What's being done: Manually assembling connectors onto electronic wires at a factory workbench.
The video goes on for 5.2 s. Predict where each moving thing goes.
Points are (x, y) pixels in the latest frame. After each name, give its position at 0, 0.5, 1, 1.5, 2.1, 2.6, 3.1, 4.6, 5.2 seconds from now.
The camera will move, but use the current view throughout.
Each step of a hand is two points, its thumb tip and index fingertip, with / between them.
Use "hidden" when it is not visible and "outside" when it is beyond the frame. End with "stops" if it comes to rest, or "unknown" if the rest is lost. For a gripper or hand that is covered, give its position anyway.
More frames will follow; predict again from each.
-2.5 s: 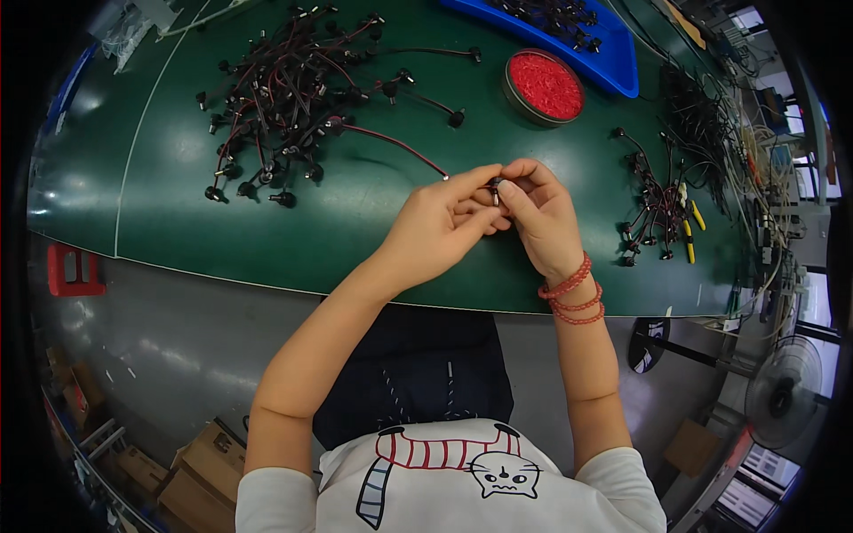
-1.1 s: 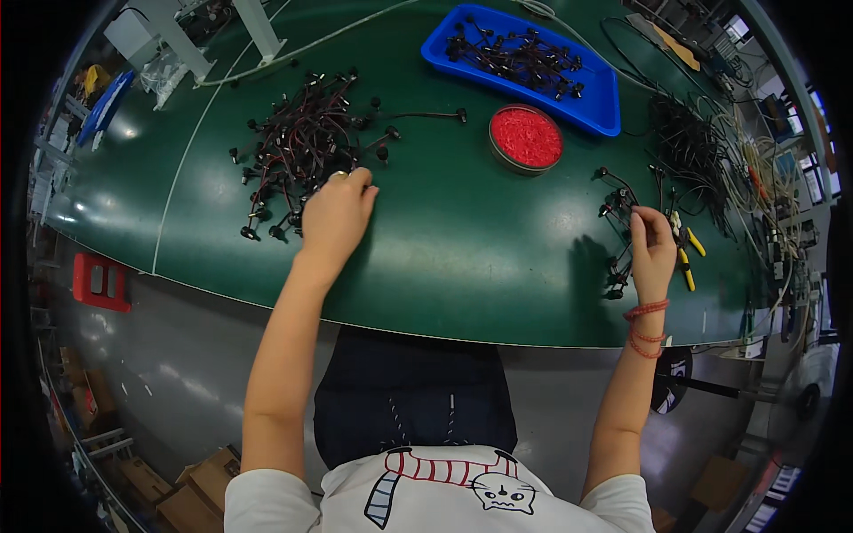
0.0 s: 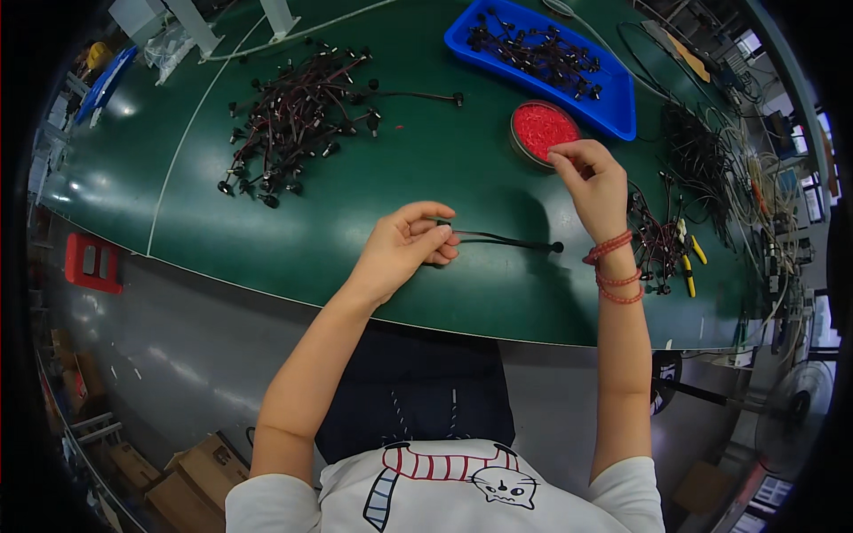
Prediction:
red-black wire with plugs: (496, 239) (477, 227) (463, 226) (463, 231) (488, 238) (478, 238) (429, 236) (449, 187) (457, 181)
tiny red plastic insert: (397, 128) (397, 128) (397, 128) (397, 128) (397, 128) (397, 128) hidden (521, 212) (518, 214)
left hand: (448, 227)/(454, 219) (449, 214)/(463, 214) (450, 216)/(467, 213) (456, 217)/(469, 215) (453, 214)/(465, 212) (438, 224)/(444, 223) (374, 220)/(368, 199) (492, 213)/(505, 207) (509, 202)/(523, 207)
right hand: (558, 157)/(561, 152) (491, 223)/(492, 216) (479, 229)/(479, 223) (478, 232)/(478, 225) (486, 245)/(466, 226) (488, 173)/(480, 160) (412, 129)/(418, 124) (527, 216)/(530, 213) (531, 220)/(535, 216)

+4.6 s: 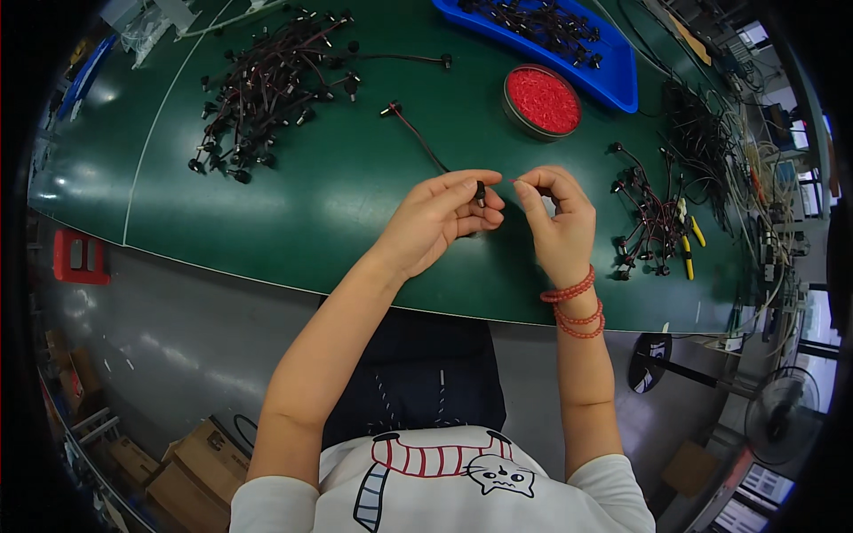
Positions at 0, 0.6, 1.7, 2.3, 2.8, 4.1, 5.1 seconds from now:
red-black wire with plugs: (432, 153) (441, 147) (444, 151) (445, 152) (444, 153) (443, 153) (485, 160)
left hand: (481, 182)/(495, 175) (499, 171)/(515, 176) (504, 171)/(522, 181) (508, 176)/(523, 183) (509, 175)/(524, 180) (508, 174)/(523, 187) (525, 212)/(539, 189)
right hand: (519, 186)/(523, 183) (524, 191)/(528, 186) (523, 188)/(525, 181) (522, 191)/(525, 186) (519, 184)/(520, 177) (522, 191)/(527, 186) (545, 196)/(540, 187)

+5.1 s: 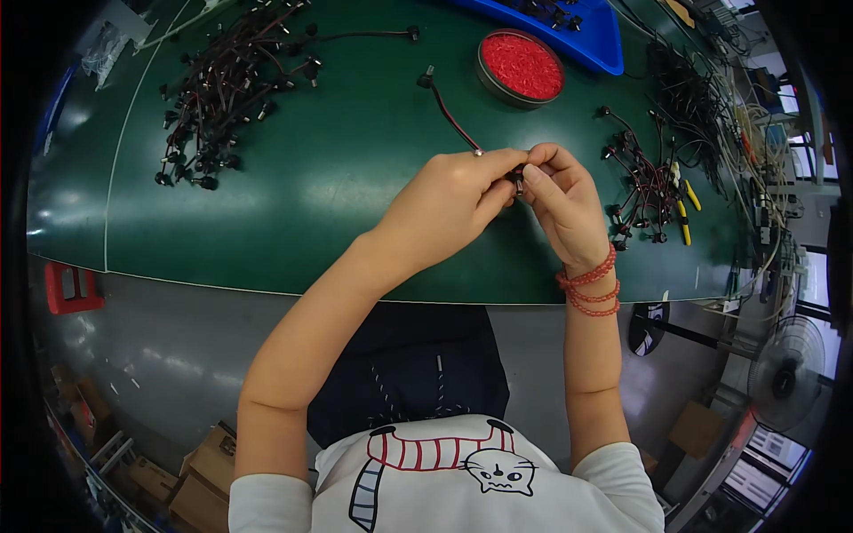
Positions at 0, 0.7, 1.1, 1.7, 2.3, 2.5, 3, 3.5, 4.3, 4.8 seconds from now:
red-black wire with plugs: (464, 133) (597, 137) (649, 179) hidden hidden hidden hidden hidden hidden hidden
red-black wire with plugs: hidden hidden hidden hidden hidden (414, 89) (504, 169) (475, 168) (496, 171) (498, 147)
left hand: (512, 187)/(525, 161) (493, 285)/(532, 254) (352, 236)/(360, 217) (303, 91)/(290, 87) unknown
right hand: (532, 168)/(527, 159) (640, 215)/(643, 217) (669, 205)/(668, 204) (522, 65)/(527, 60) (521, 68)/(530, 68) (525, 70)/(529, 71) (531, 101)/(531, 98) (481, 170)/(485, 163) (483, 188)/(471, 172) (503, 214)/(497, 184)

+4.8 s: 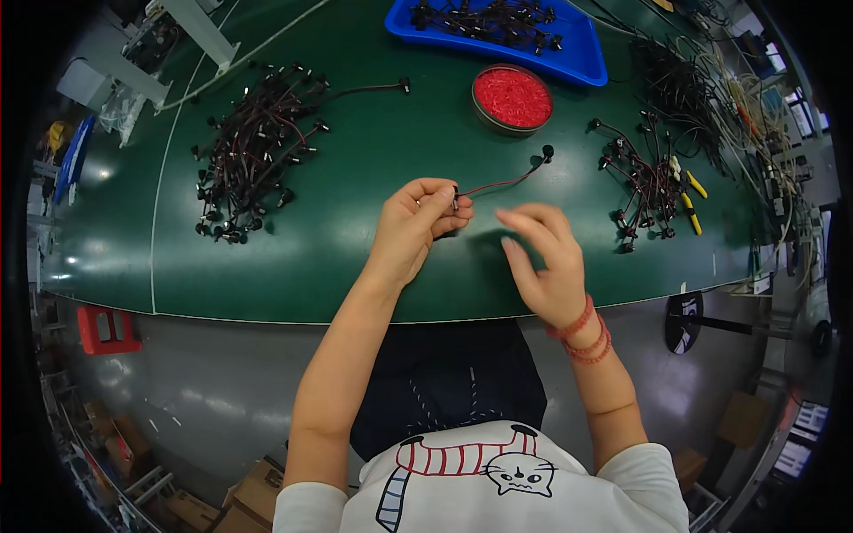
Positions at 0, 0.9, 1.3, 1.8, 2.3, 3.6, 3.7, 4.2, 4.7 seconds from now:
red-black wire with plugs: (504, 183) (526, 211) (525, 199) (528, 209) (461, 179) (350, 210) (353, 194) (452, 150) (429, 152)
left hand: (448, 188)/(456, 185) (470, 227)/(477, 215) (461, 216)/(465, 205) (463, 220)/(470, 208) (409, 179)/(399, 145) (334, 245)/(340, 219) (400, 212)/(407, 193) (497, 185)/(510, 179) (480, 161)/(501, 164)
right hand: (516, 240)/(506, 216) (391, 290)/(383, 283) (389, 288)/(382, 281) (398, 293)/(391, 286) (546, 393)/(537, 386) (529, 114)/(528, 109) (537, 127)/(533, 124) (523, 152)/(520, 152) (506, 165)/(508, 163)

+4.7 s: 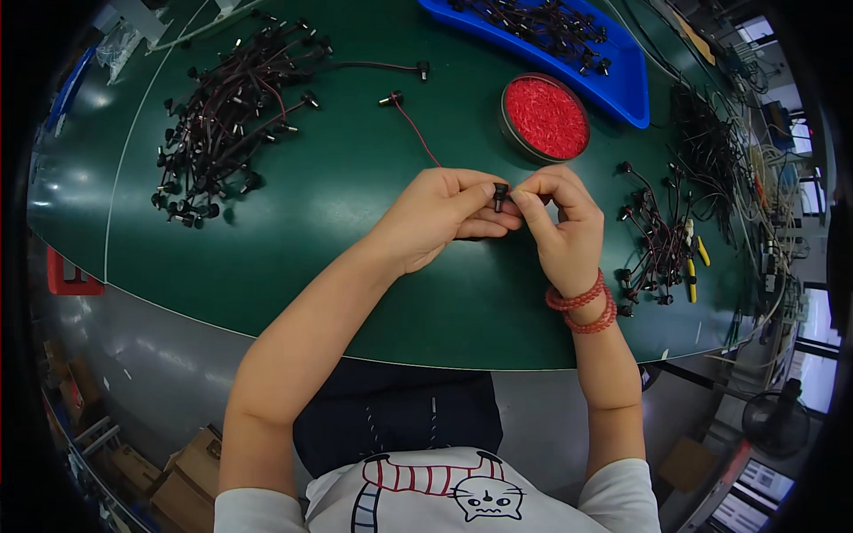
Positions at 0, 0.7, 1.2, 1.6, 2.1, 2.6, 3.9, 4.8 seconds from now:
red-black wire with plugs: (432, 156) (432, 159) (437, 158) (430, 146) (498, 193) hidden hidden hidden
red-black wire with plugs: (369, 64) (369, 64) (369, 64) (369, 64) (369, 64) (369, 64) (360, 82) (531, 198)
left hand: (491, 181)/(512, 188) (494, 183)/(514, 194) (500, 186)/(521, 187) (499, 180)/(517, 174) (515, 251)/(540, 205) (486, 273)/(509, 268) (491, 239)/(505, 232) (457, 170)/(476, 170)

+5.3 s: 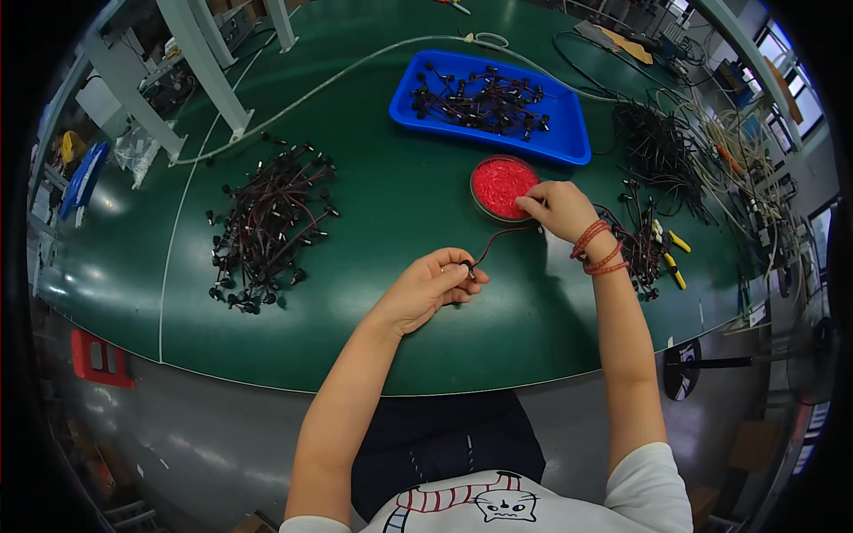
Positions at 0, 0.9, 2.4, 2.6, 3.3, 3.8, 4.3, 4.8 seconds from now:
red-black wire with plugs: (501, 232) (504, 234) (467, 256) (465, 258) (467, 259) (477, 253) (472, 242) (419, 248)
left hand: (469, 269)/(476, 263) (460, 254)/(468, 245) (458, 247)/(478, 244) (459, 248)/(479, 246) (461, 251)/(473, 248) (457, 249)/(469, 248) (425, 251)/(430, 248) (460, 279)/(465, 259)
right hand: (529, 210)/(532, 203) (512, 193)/(521, 193) (479, 252)/(481, 246) (479, 254)/(481, 248) (482, 260)/(476, 251) (494, 261)/(474, 243) (516, 261)/(512, 240) (476, 256)/(478, 251)

